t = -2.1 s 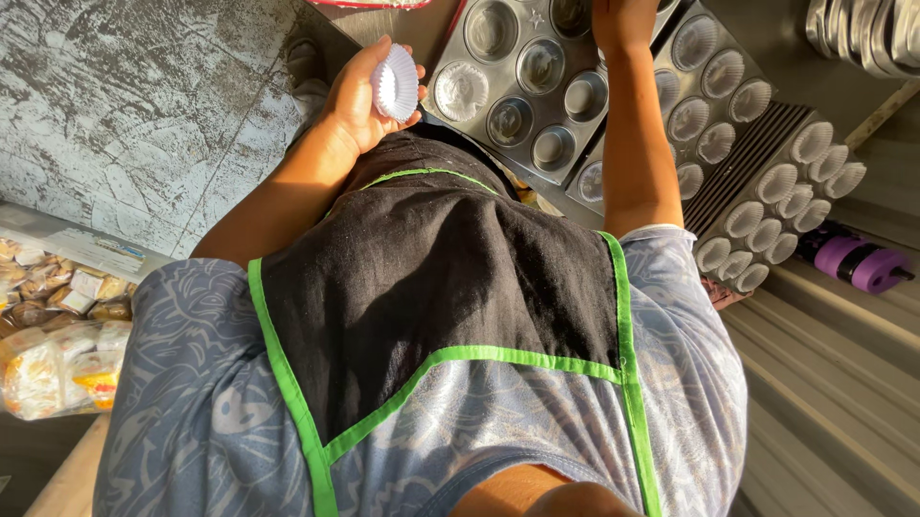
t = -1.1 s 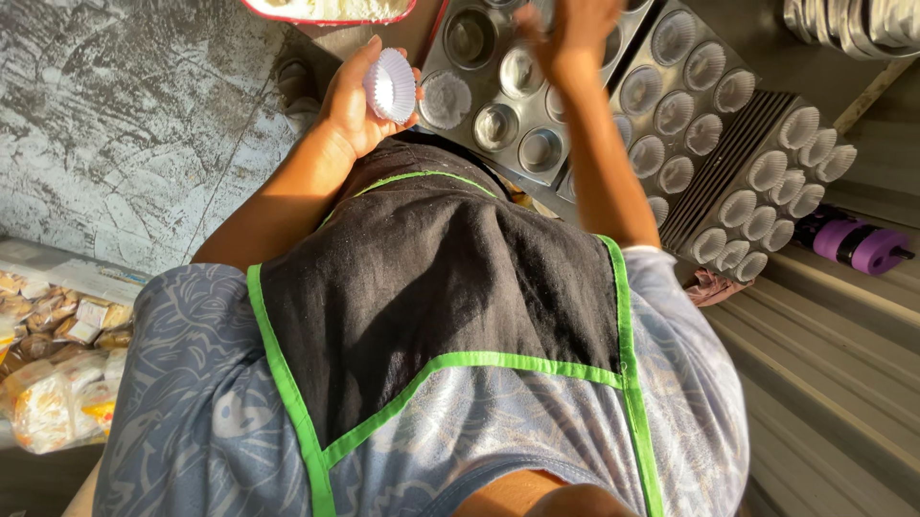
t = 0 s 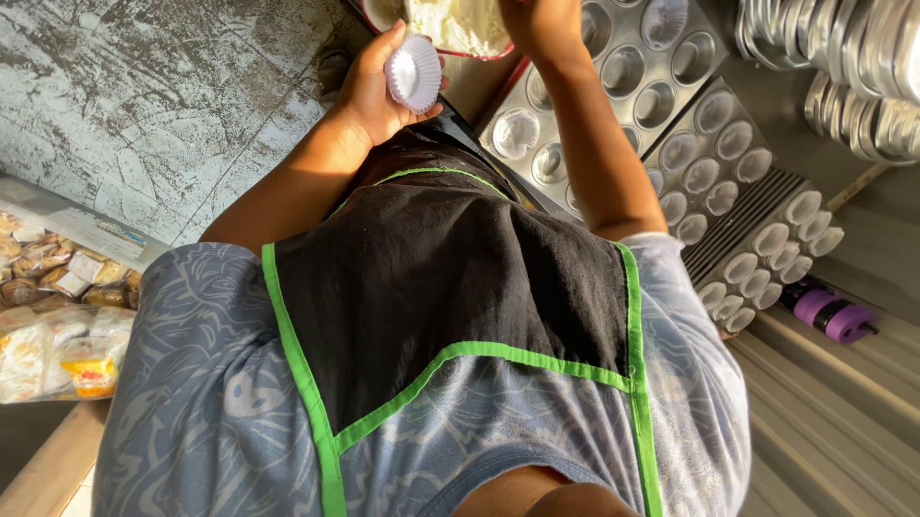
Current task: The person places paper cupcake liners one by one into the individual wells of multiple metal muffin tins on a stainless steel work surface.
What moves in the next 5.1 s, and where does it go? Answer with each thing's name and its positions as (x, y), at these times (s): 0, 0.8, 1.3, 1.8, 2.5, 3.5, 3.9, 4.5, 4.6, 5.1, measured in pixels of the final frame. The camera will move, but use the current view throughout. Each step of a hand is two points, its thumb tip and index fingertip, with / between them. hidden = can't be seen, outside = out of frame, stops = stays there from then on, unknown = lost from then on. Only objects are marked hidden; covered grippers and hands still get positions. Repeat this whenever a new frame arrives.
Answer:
stack of white paper cupcake liners: (413, 72) (414, 67) (427, 81) (424, 84) (433, 85) (443, 83) (444, 83) (457, 91) stops
white paper cupcake liner: (664, 20) hidden hidden hidden (655, 77) (608, 112) (606, 110) (598, 142) (582, 150) (571, 151)
left hand: (396, 23)/(433, 45) (400, 22)/(428, 39) (419, 39)/(440, 54) (415, 40)/(437, 53) (430, 43)/(448, 58) (441, 41)/(459, 57) (446, 42)/(462, 59) (464, 49)/(480, 66) stops

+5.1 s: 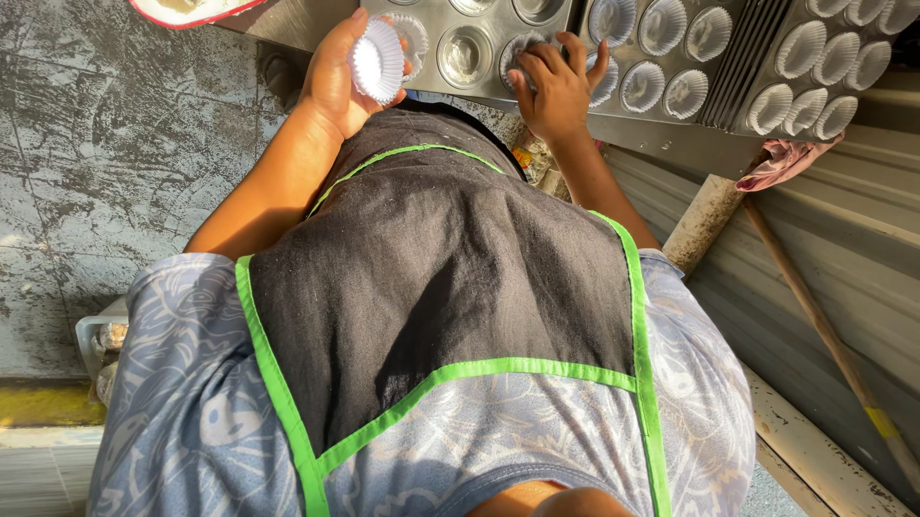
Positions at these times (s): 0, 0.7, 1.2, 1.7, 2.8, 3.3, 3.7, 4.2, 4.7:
stack of white paper cupcake liners: (377, 59) (420, 59) (451, 32) (448, 37) (437, 37) (433, 34) (431, 32) stops
white paper cupcake liner: hidden hidden hidden hidden hidden (443, 25) outside outside outside
left hand: (358, 16)/(390, 19) (395, 2)/(439, 25) outside/(479, 15) outside/(473, 12) outside/(463, 12) outside/(464, 16) outside/(457, 5) outside/(449, 12) outside/(448, 9)
right hand: (512, 72)/(521, 60) (449, 106)/(445, 73) (460, 74)/(464, 40) (515, 33)/(516, 24) (503, 49)/(508, 26) (447, 74)/(459, 62) outside outside outside

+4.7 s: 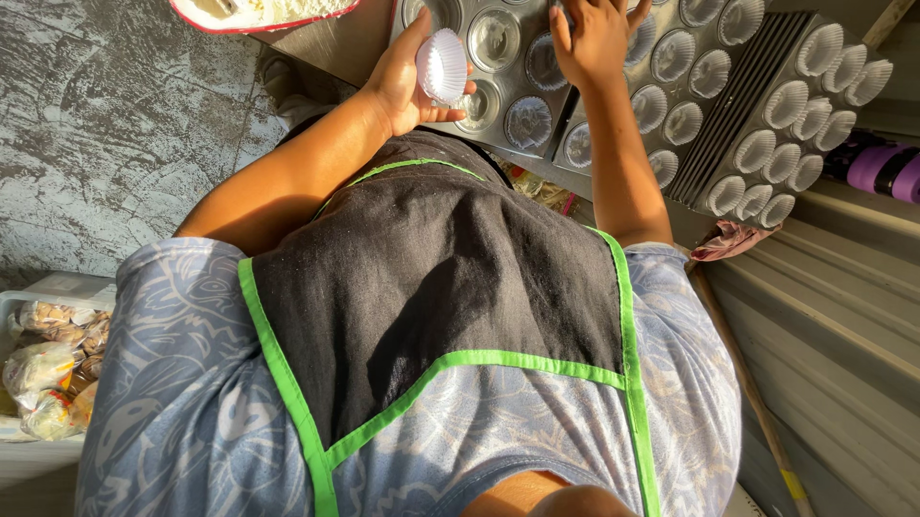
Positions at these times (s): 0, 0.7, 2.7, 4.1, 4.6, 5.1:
stack of white paper cupcake liners: (441, 68) (445, 60) (429, 57) (422, 52) (426, 55) (430, 55)
left hand: (420, 11)/(466, 50) (419, 12)/(471, 49) (409, 12)/(451, 41) (391, 10)/(446, 32) (394, 11)/(448, 36) (402, 13)/(453, 36)
right hand: (562, 11)/outside (455, 95)/(464, 83) unknown

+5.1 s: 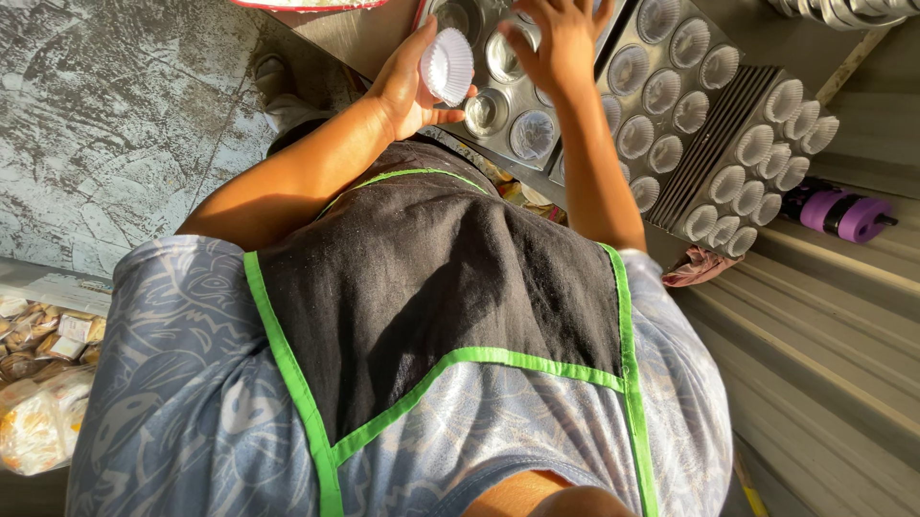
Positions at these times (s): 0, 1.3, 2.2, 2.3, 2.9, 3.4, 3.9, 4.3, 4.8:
stack of white paper cupcake liners: (447, 66) (454, 73) (453, 72) (456, 65) (462, 76) (475, 85) (444, 55) stops
white paper cupcake liner: hidden hidden hidden hidden (476, 79) (503, 83) (491, 105) stops
left hand: (429, 22)/(469, 51) (433, 23)/(473, 61) (437, 20)/(479, 52) (440, 23)/(483, 52) (450, 31)/(491, 73) (472, 42)/(503, 70) (422, 13)/(468, 37) stops
right hand: (505, 28)/(518, 3) (515, 72)/(507, 56) (468, 119)/(472, 85) (464, 120)/(462, 102) (465, 115)/(478, 111) (484, 130)/(513, 109) (491, 128)/(491, 116) (469, 129)/(479, 105) (459, 118)/(483, 96)

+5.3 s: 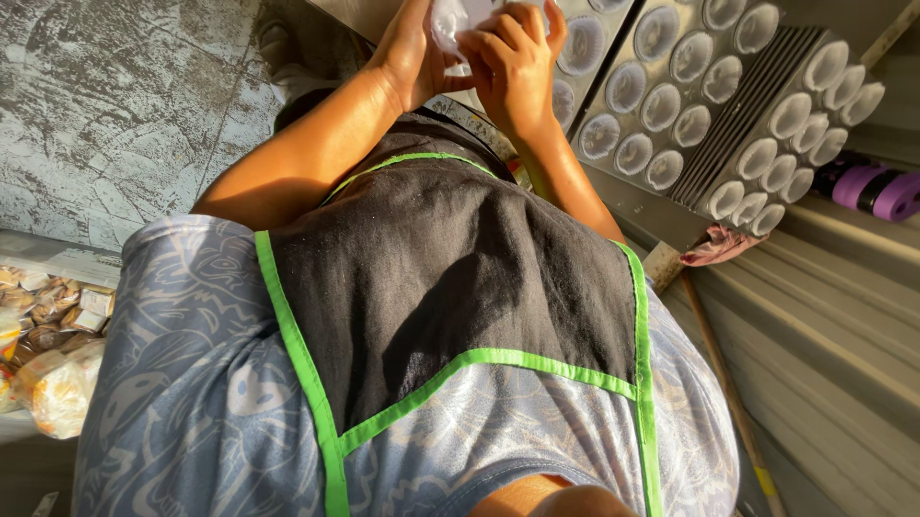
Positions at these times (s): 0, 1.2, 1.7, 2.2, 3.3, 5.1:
stack of white paper cupcake liners: (450, 23) (409, 18) (409, 18) (408, 17) (411, 14) (400, 20)
white paper cupcake liner: (471, 17) (488, 3) stops
left hand: outside/(480, 11) outside outside/(426, 0) outside outside/(433, 1) outside/(417, 3)
right hand: (466, 44)/(462, 36) outside outside outside (438, 66)/(434, 16) unknown

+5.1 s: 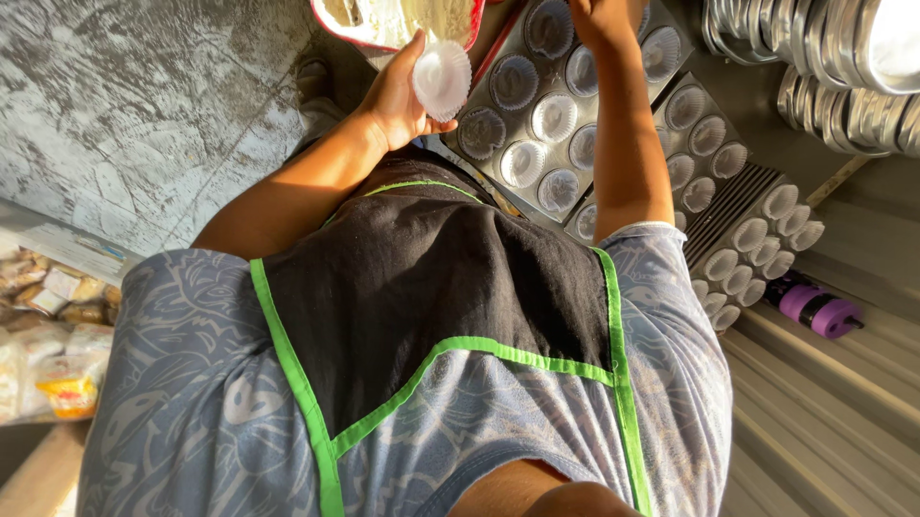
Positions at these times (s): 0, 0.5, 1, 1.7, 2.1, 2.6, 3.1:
stack of white paper cupcake liners: (441, 79) (448, 106) (439, 116) (480, 144) (496, 158) (487, 160) (489, 161)
metal muffin tin: (569, 90) (569, 90) (558, 80) (611, 93) (682, 199) (680, 191) (675, 187)
white paper cupcake liner: (558, 191) (558, 191) (562, 182) (648, 199) (680, 289) (681, 278) (681, 273)
white paper cupcake liner: (585, 146) (585, 146) (585, 133) (658, 135) (705, 245) (702, 236) (700, 230)
white paper cupcake liner: hidden hidden (617, 91) (692, 169) (731, 210) (727, 199) (722, 192)
white paper cupcake liner: (584, 69) (584, 69) (565, 50) (647, 130) (691, 172) (689, 165) (681, 157)
white paper cupcake liner: (553, 116) (553, 116) (538, 97) (600, 96) (664, 210) (663, 203) (659, 197)
white paper cupcake liner: (523, 162) (523, 162) (518, 152) (594, 172) (647, 262) (648, 251) (646, 247)
white paper cupcake liner: (513, 82) (513, 82) (490, 56) (541, 62) (627, 177) (628, 173) (620, 167)
white paper cupcake liner: (548, 29) (548, 29) (521, 10) (613, 94) (661, 138) (659, 136) (649, 128)
left hand: (417, 37)/(457, 68) (451, 52)/(472, 82) (468, 77)/(466, 116) (522, 100)/(514, 137) (541, 117)/(539, 140) (524, 120)/(527, 143) (523, 119)/(527, 143)

